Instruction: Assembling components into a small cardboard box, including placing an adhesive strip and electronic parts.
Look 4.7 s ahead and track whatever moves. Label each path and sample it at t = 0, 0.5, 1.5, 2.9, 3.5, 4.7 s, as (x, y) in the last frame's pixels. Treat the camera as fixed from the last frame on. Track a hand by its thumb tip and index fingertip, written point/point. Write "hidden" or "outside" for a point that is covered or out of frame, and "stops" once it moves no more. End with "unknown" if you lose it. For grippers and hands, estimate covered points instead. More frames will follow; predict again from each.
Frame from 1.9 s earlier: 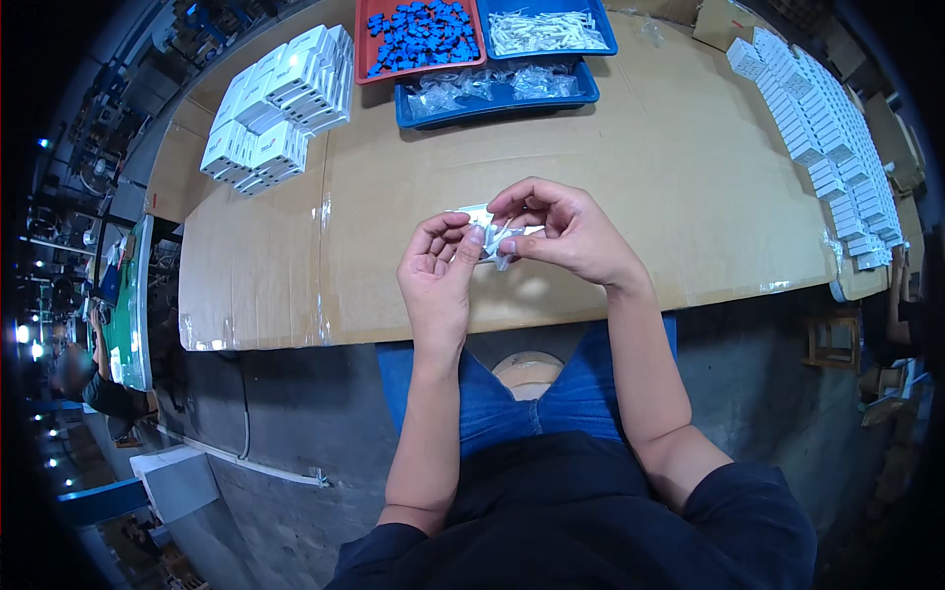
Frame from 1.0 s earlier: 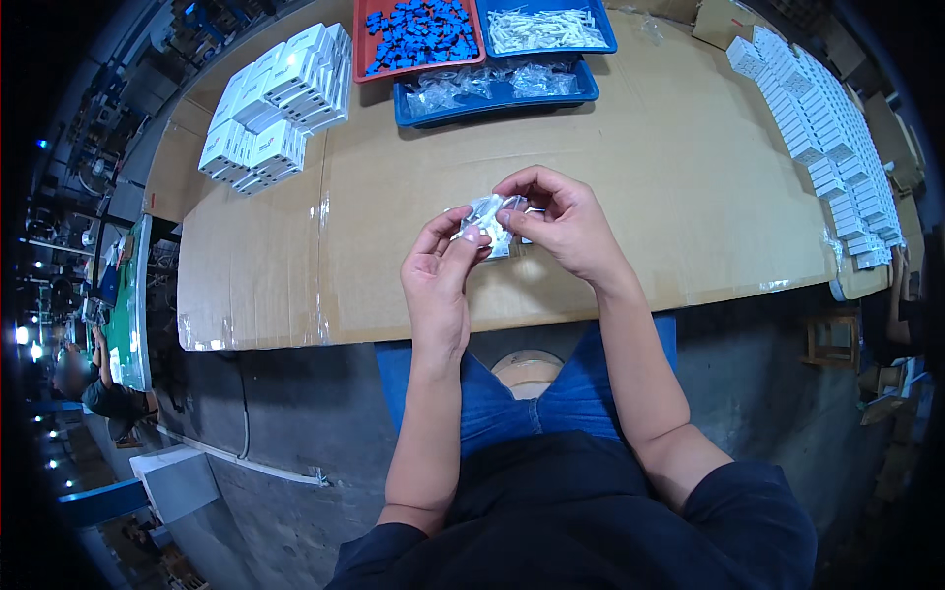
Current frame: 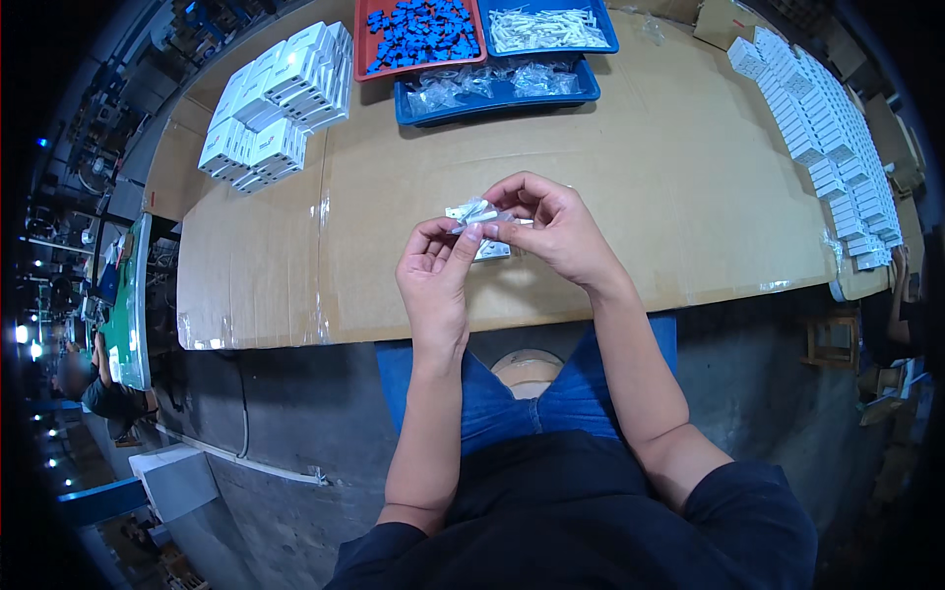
small clear bag of screws and wall plugs: (478, 217) (474, 222) (475, 236) (475, 228) (478, 231) (474, 217)
left hand: (473, 230)/(459, 218) (461, 228)/(454, 213) (453, 225)/(452, 213) (473, 228)/(473, 217) (450, 223)/(468, 218) (469, 230)/(464, 213)

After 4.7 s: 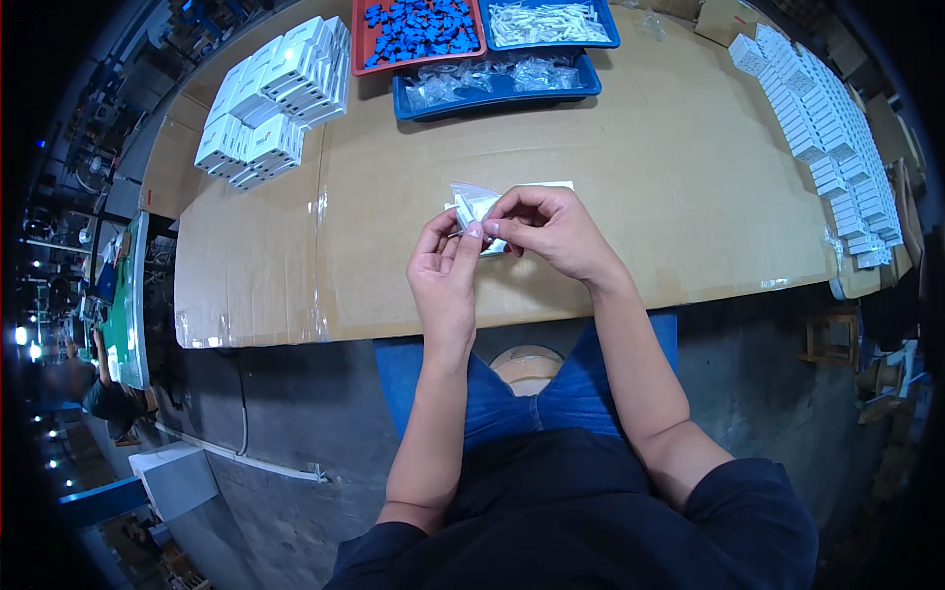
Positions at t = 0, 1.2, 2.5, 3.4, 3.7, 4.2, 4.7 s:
small clear bag of screws and wall plugs: (474, 212) (474, 223) (482, 226) (478, 232) (482, 235) stops
left hand: (469, 226)/(463, 208) (478, 236)/(474, 221) (459, 224)/(474, 222) (464, 237)/(461, 228) (470, 250)/(466, 236) (475, 270)/(474, 237) (475, 272)/(475, 240)
right hand: (492, 224)/(489, 222) (496, 218)/(491, 210) (503, 217)/(491, 207) (498, 230)/(494, 223) (503, 238)/(503, 231) (506, 246)/(504, 239) (509, 244)/(511, 239)

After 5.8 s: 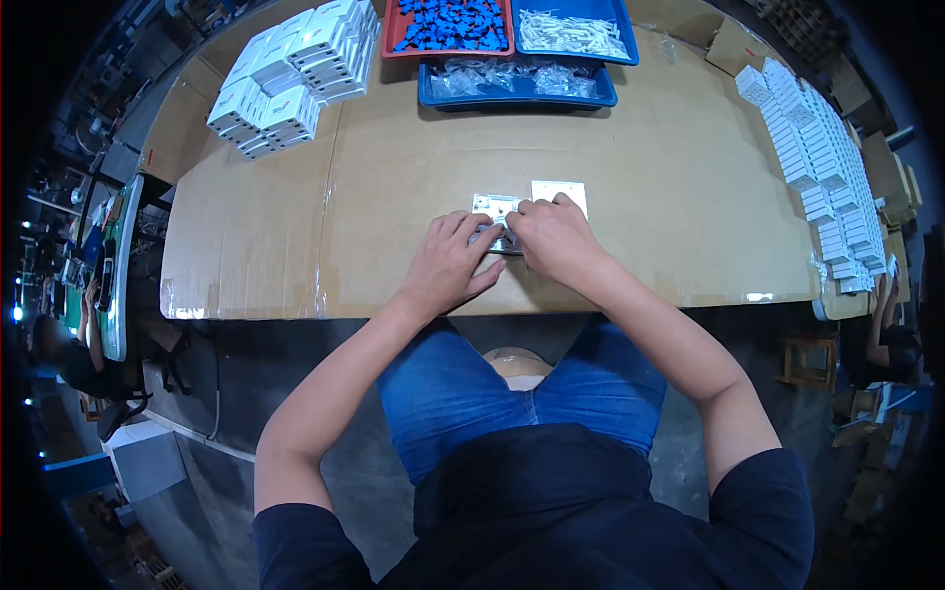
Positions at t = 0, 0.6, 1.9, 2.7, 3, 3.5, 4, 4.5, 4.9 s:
small clear bag of screws and wall plugs: (499, 232) (509, 226) (516, 222) (513, 238) stops
white square open housing base: (498, 224) (505, 221) (512, 221) (512, 224) (512, 224) (512, 224) (512, 224) (512, 224) (513, 245)
small blue connector: hidden hidden hidden hidden hidden outside outside (604, 20) (577, 219)
left hand: (499, 265)/(499, 231) (503, 263)/(500, 230) (513, 263)/(508, 216) (499, 261)/(479, 196) (500, 260)/(481, 201) (502, 260)/(484, 201) (498, 258)/(482, 199) (493, 259)/(478, 203) (501, 280)/(477, 215)
right hand: (528, 244)/(522, 233) (538, 238)/(535, 230) (550, 218)/(536, 211) (508, 52)/(509, 60) outside outside outside (647, 30)/(596, 2) (575, 229)/(579, 208)

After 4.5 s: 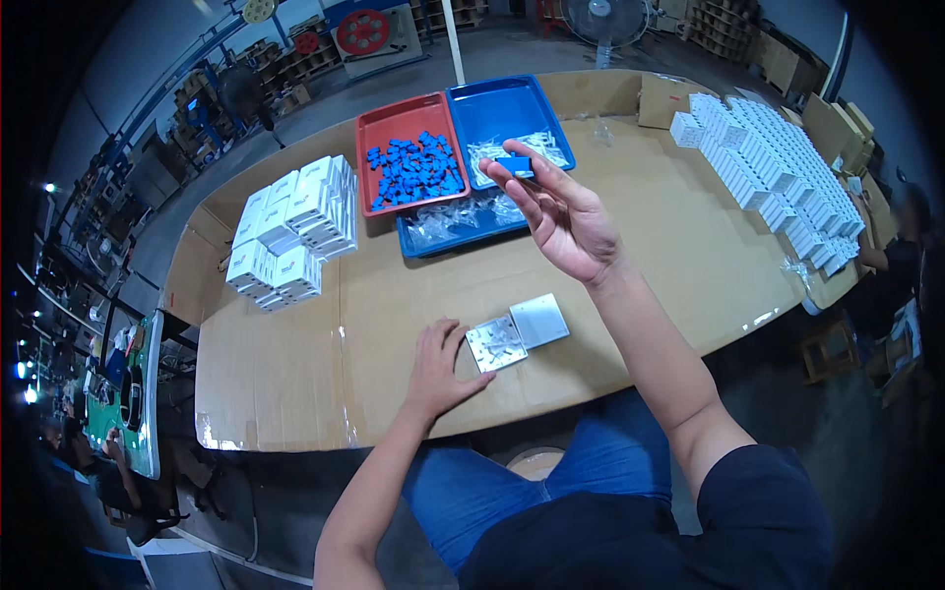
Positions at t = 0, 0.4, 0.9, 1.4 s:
white square open housing base: (496, 344) (502, 359) (499, 363) (497, 365)
small blue connector: (515, 164) (550, 324) (482, 345) (482, 353)
left hand: (489, 374)/(466, 330) (499, 391)/(467, 340) stops
right hand: (549, 159)/(506, 148) (549, 334)/(550, 314) (492, 353)/(486, 334) (490, 360)/(482, 344)

